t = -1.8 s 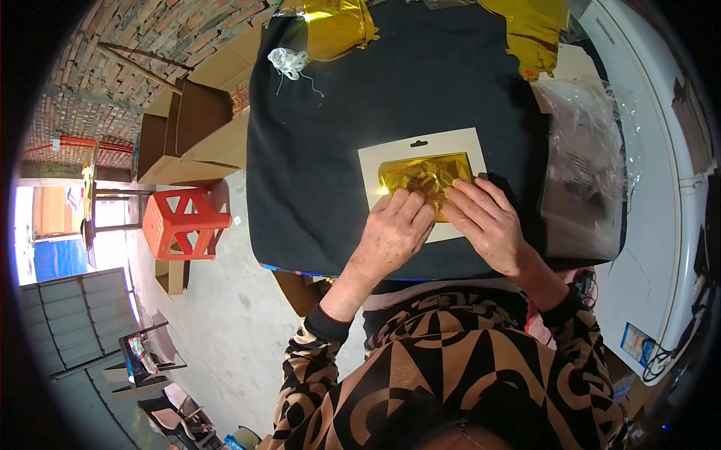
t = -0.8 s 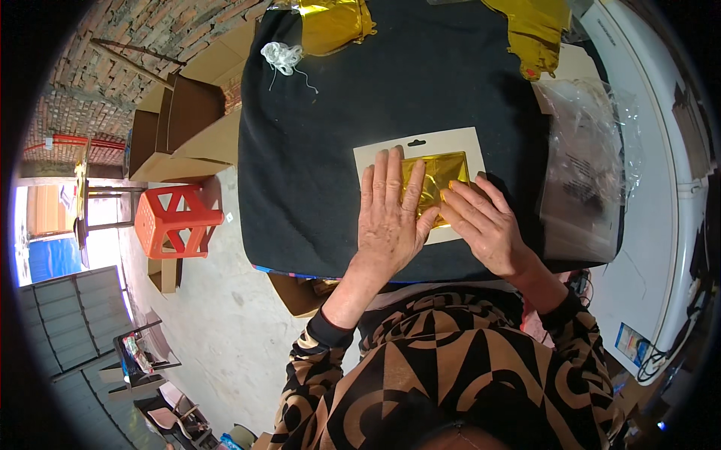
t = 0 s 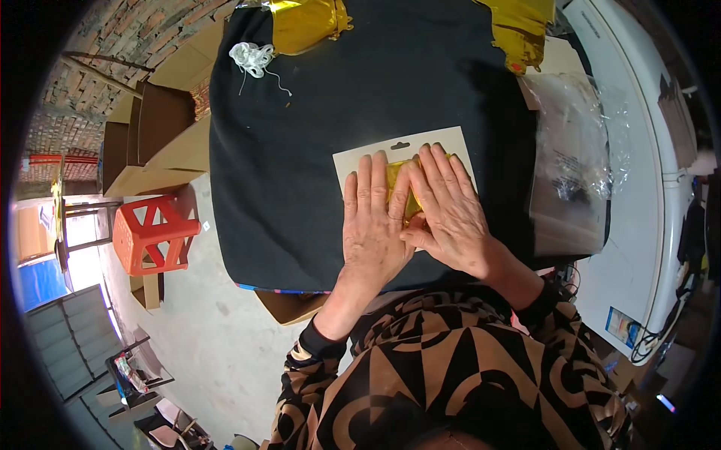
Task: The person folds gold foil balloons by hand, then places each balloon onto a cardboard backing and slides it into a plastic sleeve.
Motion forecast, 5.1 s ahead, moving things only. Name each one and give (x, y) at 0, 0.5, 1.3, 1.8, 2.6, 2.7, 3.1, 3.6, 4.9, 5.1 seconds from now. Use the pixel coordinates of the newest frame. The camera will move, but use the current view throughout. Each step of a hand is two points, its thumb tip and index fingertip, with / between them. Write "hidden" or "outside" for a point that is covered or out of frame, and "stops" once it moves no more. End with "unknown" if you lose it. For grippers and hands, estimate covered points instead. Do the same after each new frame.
left hand: (416, 211)/(406, 165) (415, 207)/(401, 158) (356, 207)/(360, 182) (366, 212)/(368, 185) (377, 222)/(377, 188) (378, 224)/(379, 187) (380, 233)/(380, 192) (375, 247)/(380, 208) (388, 261)/(384, 203) (380, 257)/(378, 206)
right hand: (398, 234)/(412, 161) (387, 221)/(402, 147) (395, 208)/(394, 149) (394, 211)/(389, 155) (391, 217)/(381, 165) (389, 218)/(381, 166) unknown

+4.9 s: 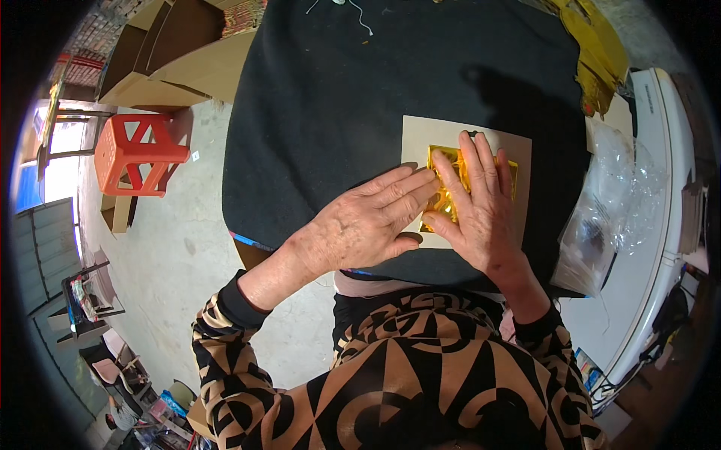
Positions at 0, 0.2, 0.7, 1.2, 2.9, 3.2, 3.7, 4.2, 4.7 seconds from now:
folded gold foil balloon: (466, 192) (468, 192) (467, 193) (468, 193) (472, 192) (476, 190) (474, 189) (473, 193) (467, 176)
left hand: (421, 250)/(436, 187) (410, 243)/(428, 188) (415, 248)/(430, 199) (422, 235)/(439, 194) (492, 215)/(472, 138) (495, 191)/(486, 130) (493, 195)/(487, 135) (483, 190)/(489, 144) (473, 187)/(480, 142)

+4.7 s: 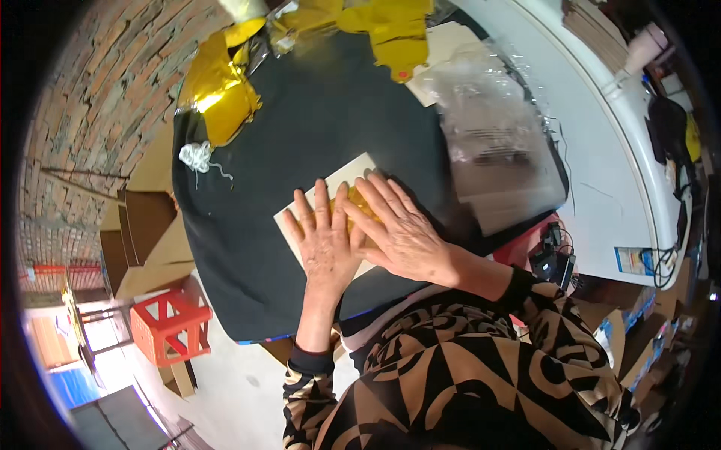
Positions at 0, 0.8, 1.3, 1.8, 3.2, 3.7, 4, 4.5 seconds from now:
folded gold foil balloon: (345, 217) (378, 254) (378, 260) (383, 262) (393, 268) stops
cardboard backing card: (341, 220) (375, 257) (379, 263) (383, 260) (391, 261) stops
left hand: (362, 218)/(343, 185) (385, 250)/(367, 215) (388, 251)/(369, 218) (391, 256)/(374, 221) (456, 201)/(466, 181) (461, 200)/(469, 178) (469, 201)/(477, 182) (467, 202)/(469, 195)
right hand: (360, 252)/(348, 201) (438, 283)/(440, 272) (404, 279)/(386, 274) (401, 284)/(380, 266) (402, 273)/(387, 282) (404, 272)/(386, 286) (402, 275)/(386, 283) (405, 268)/(385, 278)

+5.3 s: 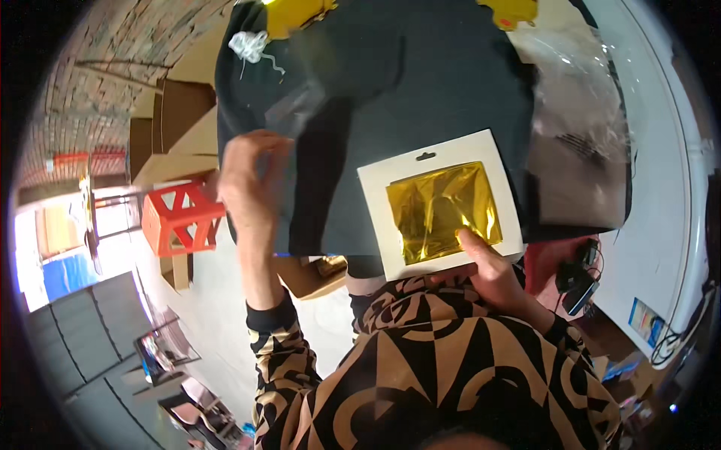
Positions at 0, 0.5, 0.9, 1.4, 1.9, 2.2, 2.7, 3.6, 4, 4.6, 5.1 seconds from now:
folded gold foil balloon: (443, 211) (484, 216) (497, 207) (474, 214) (433, 227) (434, 213) (435, 212) (420, 204) (422, 200) (433, 187) (427, 194)
cardboard backing card: (440, 206) (478, 210) (490, 202) (468, 209) (426, 222) (430, 213) (431, 210) (417, 202) (415, 198) (427, 183) (424, 190)
clear plastic sleeve: (332, 90) (335, 108) (358, 118) (361, 119) (366, 117) (363, 116) (354, 137) (372, 150) (383, 156) (412, 141) (411, 159)
left hand: (287, 140)/(279, 138) (341, 168)/(328, 157) (371, 185)/(354, 170) (363, 171)/(361, 156) (357, 164)/(357, 156) (355, 165)/(353, 160) (360, 185)/(361, 183) (361, 207)/(362, 199) (369, 218)/(368, 209) (332, 197)/(306, 164) (389, 209)/(342, 157)
right hand: (464, 233)/(448, 215) (500, 239)/(479, 230) (514, 229)/(499, 205) (495, 233)/(480, 215) (458, 233)/(439, 229) (457, 221)/(437, 212) (457, 221)/(442, 208) (439, 218)/(423, 197) (439, 214)/(426, 192) (452, 205)/(437, 186) (452, 207)/(439, 191)

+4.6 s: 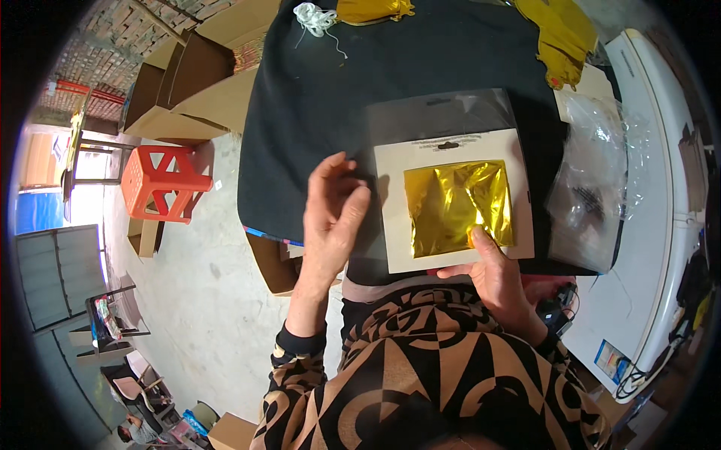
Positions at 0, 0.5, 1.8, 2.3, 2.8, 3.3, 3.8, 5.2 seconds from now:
clear plastic sleeve: (447, 161) (447, 177) (448, 177) (448, 177) (449, 177) (450, 176) (452, 177) (446, 175)
left hand: (370, 195)/(348, 155) (418, 220)/(385, 158) (401, 216)/(423, 191) (398, 216)/(422, 191) (399, 213)/(421, 191) (402, 214)/(421, 190) (405, 214)/(420, 194) (402, 217)/(400, 178)
right hand: (476, 228)/(460, 207) (477, 229)/(461, 213) (478, 268)/(460, 281) (443, 275)/(435, 247) (424, 266)/(424, 215) (419, 266)/(416, 211) (423, 273)/(414, 225) (504, 230)/(514, 205)

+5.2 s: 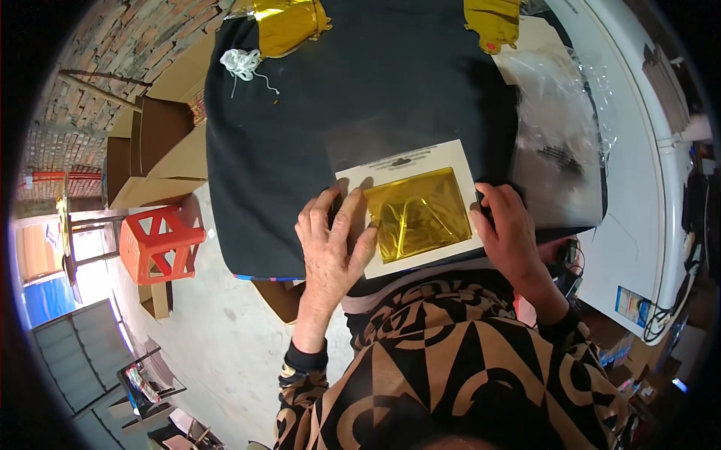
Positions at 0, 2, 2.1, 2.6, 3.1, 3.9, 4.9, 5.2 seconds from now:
folded gold foil balloon: (417, 215) (408, 239) (403, 232) (398, 185) (398, 185) (397, 179) stops
cardboard backing card: (411, 209) (404, 234) (399, 227) (392, 185) (392, 184) (391, 175) (386, 171) (386, 168)
clear plastic sleeve: (401, 177) (391, 202) (386, 197) (378, 159) (382, 165) stops
left hand: (370, 229)/(356, 193) (345, 270)/(351, 270) (339, 257)/(347, 242) (346, 232)/(353, 234) (362, 239)/(350, 206) (361, 235)/(360, 227) (369, 239)/(355, 212) (363, 234)/(361, 227)
right hand: (476, 212)/(479, 185) (469, 225)/(473, 246) (464, 215)/(466, 235) (463, 199)/(444, 190) (462, 190)/(450, 197) (456, 198)/(445, 183) (449, 194)/(445, 184) (448, 195)/(445, 186)

